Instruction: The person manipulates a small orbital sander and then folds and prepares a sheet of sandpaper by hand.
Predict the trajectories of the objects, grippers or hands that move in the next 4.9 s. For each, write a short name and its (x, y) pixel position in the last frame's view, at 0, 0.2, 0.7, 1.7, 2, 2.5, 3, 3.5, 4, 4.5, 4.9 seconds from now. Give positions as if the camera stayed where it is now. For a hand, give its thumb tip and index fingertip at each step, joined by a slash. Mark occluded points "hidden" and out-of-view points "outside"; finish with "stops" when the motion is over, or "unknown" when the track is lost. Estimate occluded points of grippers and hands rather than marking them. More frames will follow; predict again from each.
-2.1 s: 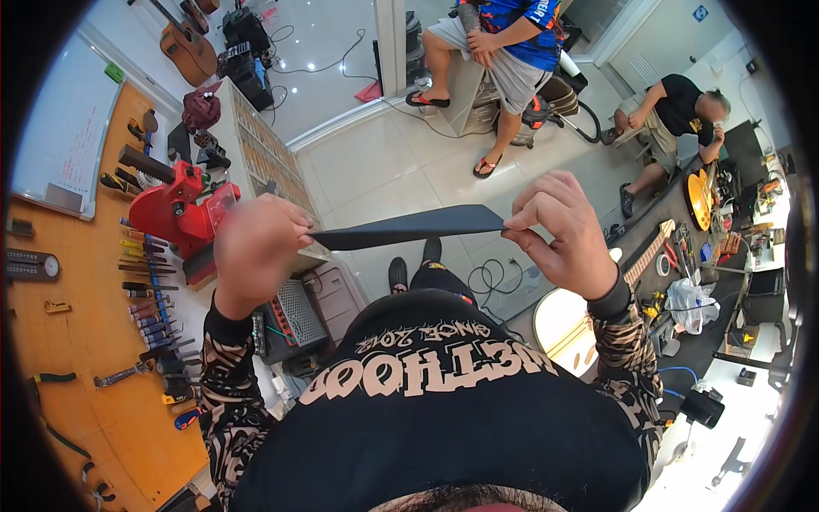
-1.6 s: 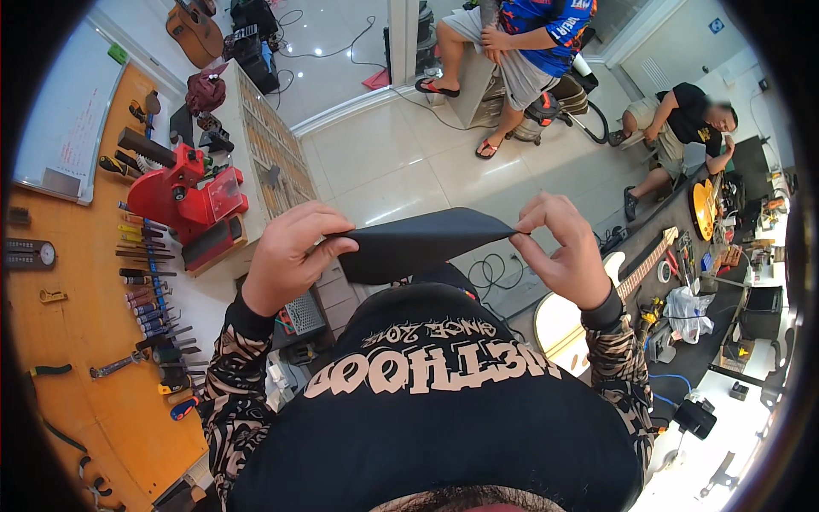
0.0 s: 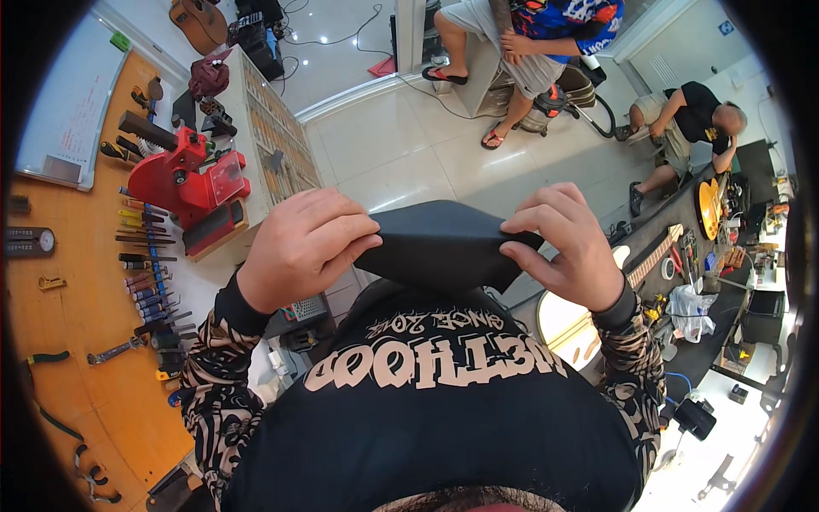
dark gray sandpaper sheet with tan backing: (439, 243) (426, 237) (421, 240) (434, 241) (430, 245) (438, 242) (447, 246) (450, 240) (457, 238) (452, 245) (459, 257)
left hand: (370, 242)/(367, 226) (358, 241)/(355, 225) (354, 242)/(352, 231) (374, 259)/(377, 251) (395, 255)/(399, 243) (403, 257)/(406, 247) (423, 255)/(430, 243) (426, 253)/(433, 237) (432, 251)/(441, 239) (440, 255)/(446, 248) (445, 258)/(451, 252)
right hand: (510, 246)/(517, 229) (506, 241)/(518, 225) (503, 249)/(515, 243) (489, 256)/(499, 249) (482, 256)/(491, 251) (469, 253)/(477, 243) (464, 249)/(467, 241) (471, 242)/(473, 232) (474, 244)/(479, 236) (463, 250)/(469, 241) (467, 262)/(472, 253)

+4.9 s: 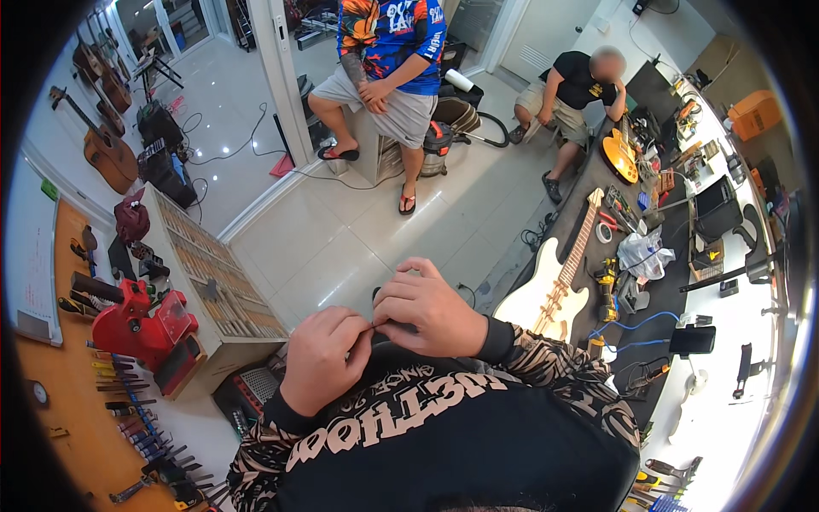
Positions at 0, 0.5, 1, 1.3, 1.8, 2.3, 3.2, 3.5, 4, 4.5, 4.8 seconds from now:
dark gray sandpaper sheet with tan backing: (375, 329) (374, 333) (372, 332) (369, 328) (371, 318) (355, 318) (346, 321) (346, 324) (345, 328) (338, 336) (349, 332)
left hand: (365, 334)/(365, 328) (366, 337)/(364, 332) (363, 334)/(362, 328) (356, 330)/(355, 326) (356, 326)/(353, 325) (347, 322)/(342, 316) (338, 328)/(333, 321) (326, 332)/(323, 326) (317, 331)/(314, 324) (334, 335)/(332, 329) (339, 339)/(336, 336)
right hand: (385, 330)/(385, 322) (383, 332)/(387, 325) (380, 331)/(383, 322) (381, 323)/(387, 316) (385, 317)/(390, 307) (369, 309)/(370, 300) (359, 317)/(359, 310) (369, 316)/(367, 311) (374, 312)/(375, 306) (363, 323)/(363, 318) (361, 327)/(360, 320)

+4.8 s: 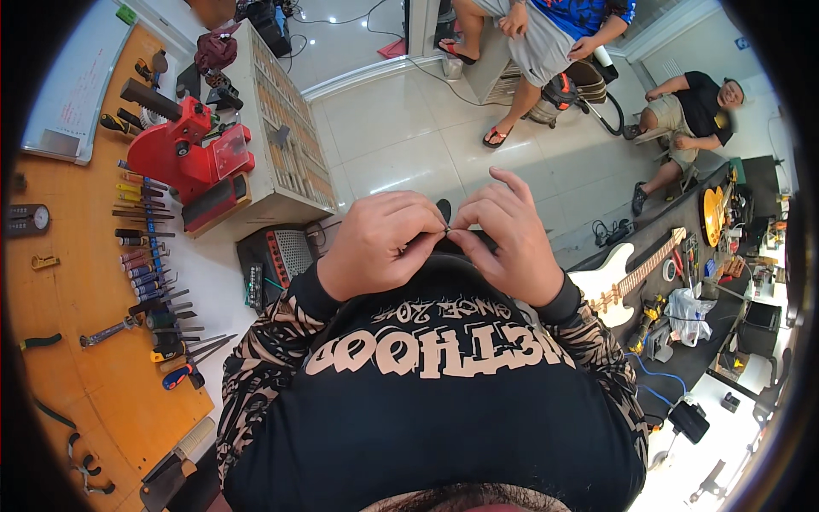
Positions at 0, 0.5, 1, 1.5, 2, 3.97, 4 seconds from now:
dark gray sandpaper sheet with tan backing: (447, 232) (444, 226) (449, 227) (450, 221) (455, 223) stops
left hand: (431, 234)/(432, 230) (430, 228)/(427, 222) (420, 216)/(418, 215) (427, 224)/(426, 217) (439, 225)/(441, 216) (431, 219)/(436, 211) (427, 215)/(432, 207)
right hand: (459, 232)/(465, 224) (459, 225)/(465, 217) (481, 221)/(487, 213) (464, 226)/(473, 220) (465, 225)/(470, 220) (487, 220)/(495, 201) (486, 219)/(494, 194)

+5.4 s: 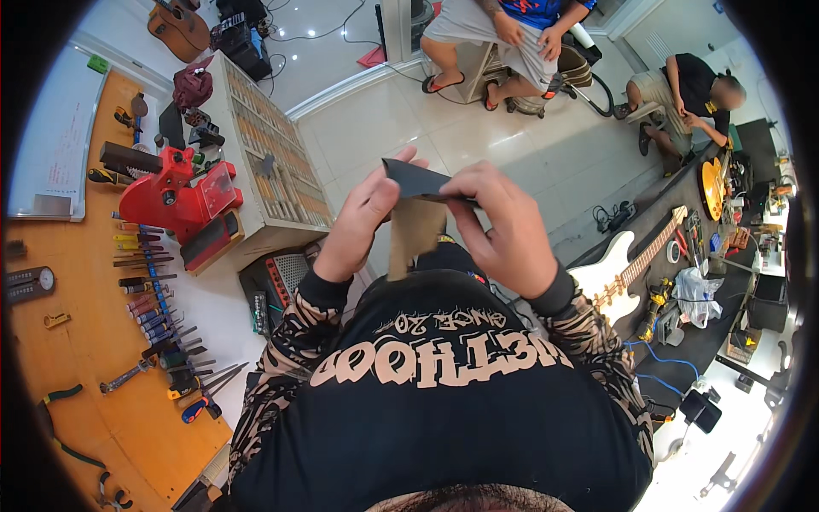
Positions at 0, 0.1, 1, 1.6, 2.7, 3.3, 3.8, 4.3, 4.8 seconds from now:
dark gray sandpaper sheet with tan backing: (418, 205) (437, 239) (434, 237) (423, 234) (503, 188) (643, 225) (667, 256) (633, 238) (622, 276)
left hand: (387, 174)/(414, 154) (403, 189)/(425, 162) (399, 246)/(418, 218) (390, 227)/(379, 196) (483, 187)/(490, 174) (652, 166)/(652, 158) (683, 198)/(688, 193) (633, 212)/(644, 215) (619, 259)/(629, 259)
right hand: (455, 202)/(455, 184) (465, 191)/(457, 159) (431, 258)/(420, 179) (444, 253)/(446, 216) (519, 186)/(529, 181) (644, 271)/(654, 273) (645, 315)/(662, 317) (634, 256)/(642, 263) (621, 299)/(631, 304)

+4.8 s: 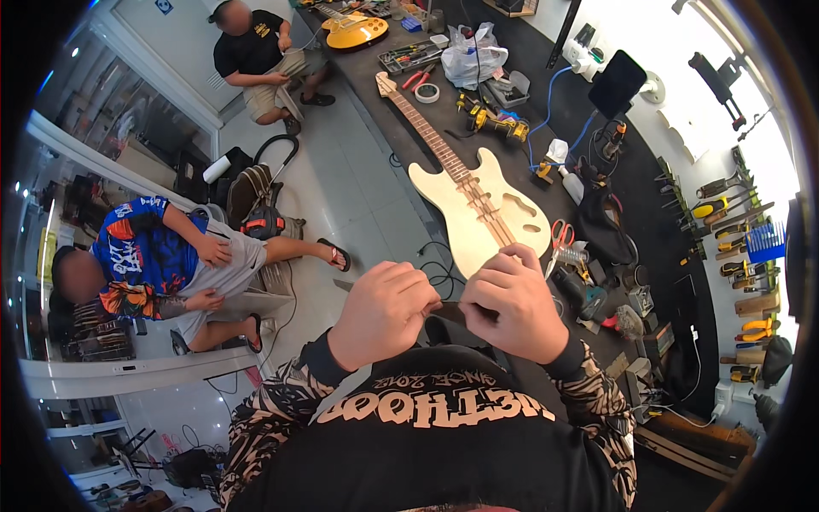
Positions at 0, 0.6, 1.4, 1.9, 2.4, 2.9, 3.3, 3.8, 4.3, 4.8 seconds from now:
dark gray sandpaper sheet with tan backing: (445, 310) (458, 315) (481, 298) (417, 259) (421, 262) (424, 271) (442, 272) (428, 279) (435, 256) (429, 302)
left hand: (427, 306)/(426, 302) (437, 323)/(444, 319) (452, 274)/(446, 256) (378, 265)/(372, 271) (381, 261)/(387, 247) (371, 303)/(407, 281) (374, 302)/(402, 267) (389, 305)/(412, 273) (396, 276)/(381, 237) (434, 276)/(419, 264)
right hand: (471, 303)/(476, 302) (470, 318)/(471, 307) (514, 284)/(522, 281) (532, 231)/(533, 234) (446, 298)/(433, 260) (481, 264)/(467, 229) (495, 258)/(488, 236) (468, 289)/(467, 249) (470, 289)/(459, 260) (450, 295)/(443, 250)

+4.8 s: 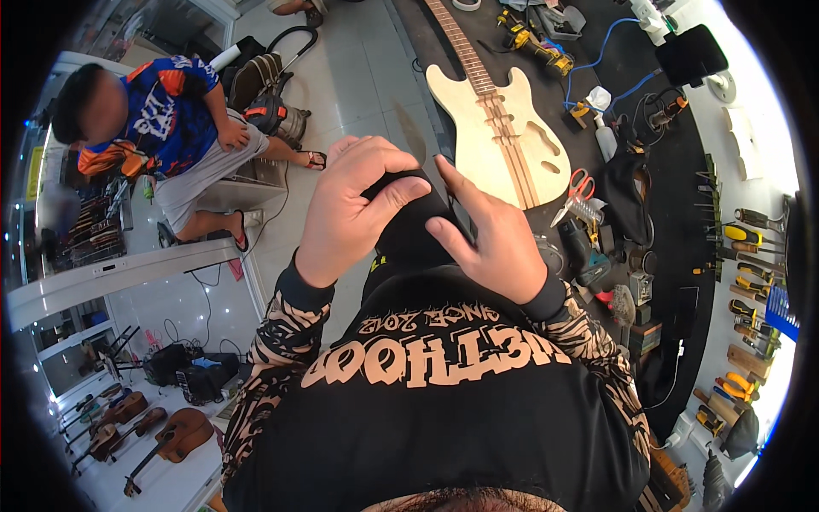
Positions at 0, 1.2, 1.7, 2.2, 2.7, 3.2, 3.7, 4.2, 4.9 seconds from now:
dark gray sandpaper sheet with tan backing: (409, 218) (432, 236) (432, 224) (408, 241) (406, 248) (413, 243) (413, 233) (420, 223) (422, 247)
left hand: (422, 187)/(406, 168) (460, 178)/(450, 173) (442, 119)/(439, 135) (395, 177)/(397, 183) (391, 190)/(391, 196) (393, 189)/(393, 195) (339, 177)/(345, 181) (340, 165)/(359, 181) (351, 191)/(362, 208)
right hand: (438, 215)/(441, 159) (475, 182)/(486, 180) (478, 138)/(485, 141) (429, 177)/(435, 180) (449, 187)/(460, 191) (456, 191)/(467, 196) (465, 176)/(457, 170) (480, 133)/(470, 154) (485, 178)/(490, 207)

